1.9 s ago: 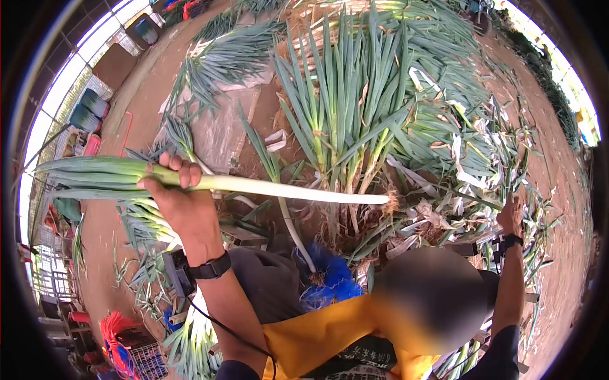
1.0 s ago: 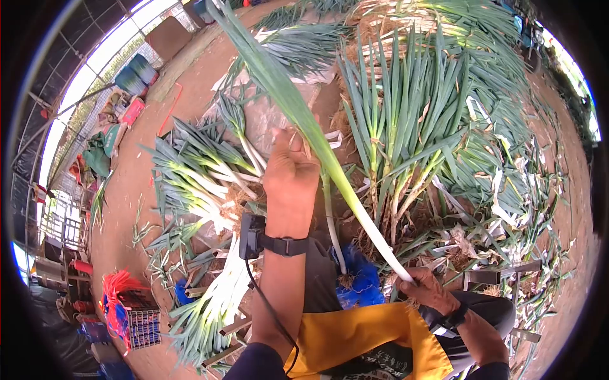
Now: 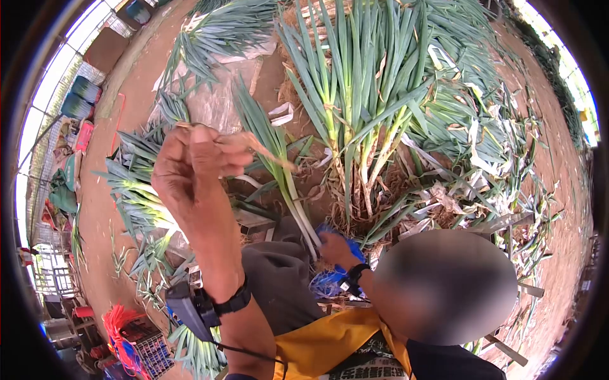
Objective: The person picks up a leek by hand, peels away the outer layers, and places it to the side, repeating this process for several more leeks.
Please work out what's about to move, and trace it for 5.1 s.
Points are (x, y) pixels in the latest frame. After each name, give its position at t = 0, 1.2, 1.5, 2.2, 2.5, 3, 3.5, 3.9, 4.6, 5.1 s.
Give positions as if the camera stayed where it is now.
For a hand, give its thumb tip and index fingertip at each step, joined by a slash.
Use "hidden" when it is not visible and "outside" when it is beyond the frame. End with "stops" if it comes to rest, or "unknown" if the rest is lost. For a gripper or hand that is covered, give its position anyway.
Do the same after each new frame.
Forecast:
leek with long white stalk: (283, 176) (255, 214) stops
slender leek with three leaves: (350, 152) (408, 133) (366, 186) (313, 179) (330, 196) (354, 195) (354, 196) (311, 176) (307, 171) (259, 161)
left hand: (198, 124)/(217, 140) (356, 145)/(347, 136) (358, 140)/(374, 140) (296, 121)/(331, 126) (331, 125)/(363, 132) (349, 127)/(373, 143) (346, 137)/(367, 142) (292, 122)/(315, 127) (287, 115)/(296, 125) (201, 117)/(233, 120)
right hand: (320, 241)/(322, 233) (384, 208)/(373, 191) (375, 242)/(371, 220) (451, 176)/(446, 174) (535, 180)/(545, 166) (364, 227)/(375, 220) (370, 236)/(379, 221) (377, 252)/(380, 251) (383, 231)/(377, 228) (393, 254)/(390, 249)

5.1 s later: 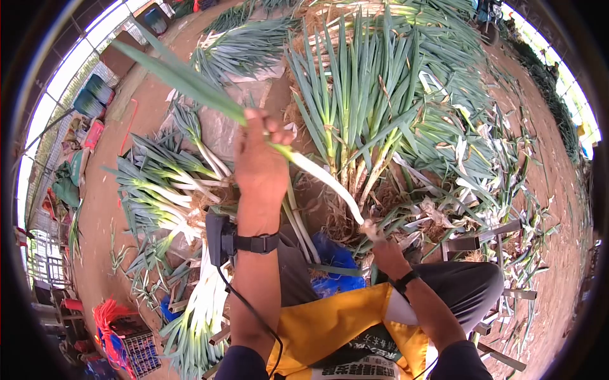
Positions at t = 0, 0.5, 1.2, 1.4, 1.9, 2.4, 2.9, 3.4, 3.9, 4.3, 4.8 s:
slender leek with three leaves: (274, 144) (267, 151) (315, 161) (319, 164) (326, 164) (334, 172) (314, 165) (310, 160) (306, 157) (300, 156) (300, 157)
left hand: (238, 112)/(258, 117) (218, 110)/(271, 106) (287, 108)/(337, 127) (293, 110)/(343, 131) (307, 114)/(354, 138) (314, 119)/(370, 148) (262, 115)/(333, 163) (260, 109)/(326, 147) (260, 109)/(322, 133) (246, 110)/(308, 130) (254, 110)/(313, 131)
right hand: (382, 256)/(379, 252) (541, 177)/(551, 171) (353, 227)/(352, 217) (354, 227)/(350, 222) (352, 232)/(351, 224) (359, 229)/(357, 227) (373, 211)/(365, 208) (346, 236)/(349, 209) (348, 238)/(339, 217) (381, 244)/(377, 237) (351, 234)/(360, 220)

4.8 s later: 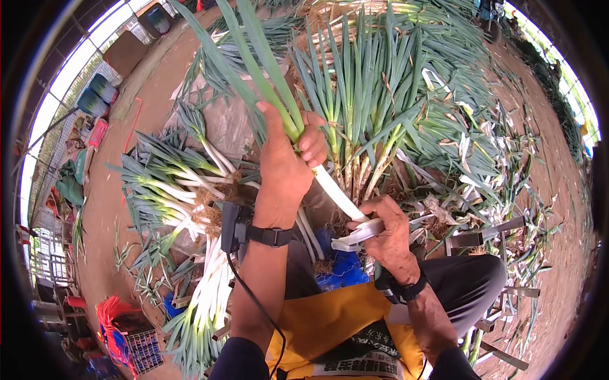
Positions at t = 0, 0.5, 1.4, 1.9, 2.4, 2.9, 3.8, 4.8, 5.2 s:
slender leek with three leaves: (304, 150) (292, 151) (250, 145) (264, 149) (291, 176) (282, 166) stops
thick leek with broad leaves: hidden hidden hidden hidden (367, 133) (352, 124) (394, 123) (341, 136) (319, 138)
left hand: (259, 103)/(316, 123) (241, 104)/(300, 122) (202, 109)/(257, 114) (217, 105)/(271, 115) (257, 109)/(249, 109) (289, 112)/(286, 114) (351, 126)/(356, 128) (344, 124)/(334, 104) (316, 118)/(312, 107)
right hand: (355, 226)/(363, 212) (382, 250)/(372, 239) (432, 224)/(433, 215) (356, 245)/(357, 227) (321, 242)/(325, 239) (349, 196)/(362, 191) (390, 248)/(391, 233) (367, 186)/(375, 179) (391, 240)/(385, 220)

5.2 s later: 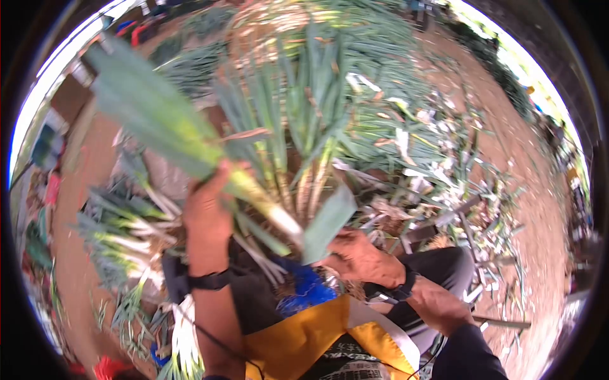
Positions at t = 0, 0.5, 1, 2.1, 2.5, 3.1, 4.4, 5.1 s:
thick leek with broad leaves: (233, 179) (169, 176) (243, 163) (241, 190) (252, 196) (247, 200) (185, 176) (233, 179)
left hand: (223, 162)/(220, 150) (147, 172)/(143, 164) (233, 154)/(224, 145) (239, 159)/(246, 152) (238, 159)/(249, 149) (232, 156)/(245, 156) (156, 159)/(175, 157) (220, 150)/(240, 153)
right hand: (327, 263)/(315, 245) (501, 163)/(505, 152) (278, 188)/(272, 162) (269, 229)/(266, 204) (272, 226)/(279, 206) (275, 239)/(281, 230) (503, 150)/(509, 137) (292, 237)/(287, 223)

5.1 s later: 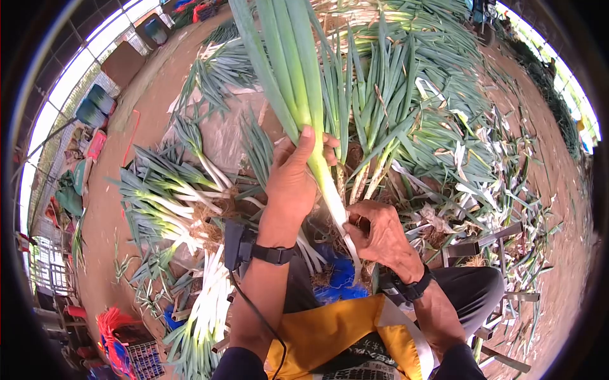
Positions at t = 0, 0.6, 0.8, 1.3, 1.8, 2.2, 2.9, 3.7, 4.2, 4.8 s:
thick leek with broad leaves: (316, 160) (316, 164) (318, 165) (326, 171) (338, 175) (315, 162) (289, 158) (275, 158) (242, 155) (228, 156)
left hand: (307, 129)/(324, 135) (302, 129)/(321, 133) (303, 130)/(323, 133) (297, 129)/(331, 147) (306, 133)/(341, 160) (280, 127)/(318, 150) (250, 126)/(290, 142) (233, 129)/(268, 142) (203, 134)/(238, 142) (179, 140)/(217, 136)
right hand: (354, 227)/(353, 212) (358, 230)/(352, 216) (361, 230)/(355, 220) (362, 232)/(355, 224) (355, 239)/(347, 230) (367, 226)/(361, 227) (349, 240)/(358, 221) (377, 247)/(380, 241) (372, 261)/(375, 256) (467, 206)/(470, 197)

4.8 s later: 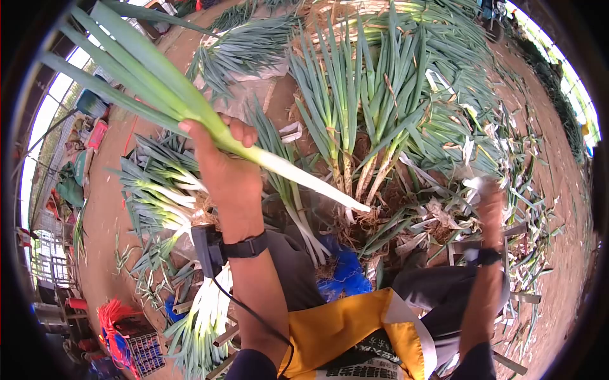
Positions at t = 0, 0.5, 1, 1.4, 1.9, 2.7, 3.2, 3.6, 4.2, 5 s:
thick leek with broad leaves: (233, 144) (284, 145) (286, 146) (270, 147) (268, 147) (252, 137) (318, 128) (341, 146) (337, 151) (344, 156)
left hand: (179, 127)/(221, 122) (236, 113)/(283, 108) (243, 112)/(290, 110) (225, 117)/(268, 108) (216, 119)/(262, 111) (209, 123)/(249, 113) (280, 112)/(334, 101) (319, 115)/(357, 114) (326, 119)/(343, 128) (329, 120)/(347, 121)
right hand: (475, 203)/(480, 194) (402, 226)/(409, 210) (380, 206)/(381, 204) (419, 225)/(419, 228) (407, 237)/(415, 228) (488, 197)/(500, 171) (336, 145)/(343, 128) (395, 86)/(392, 87) (399, 229)/(409, 198) (375, 201)/(379, 190)

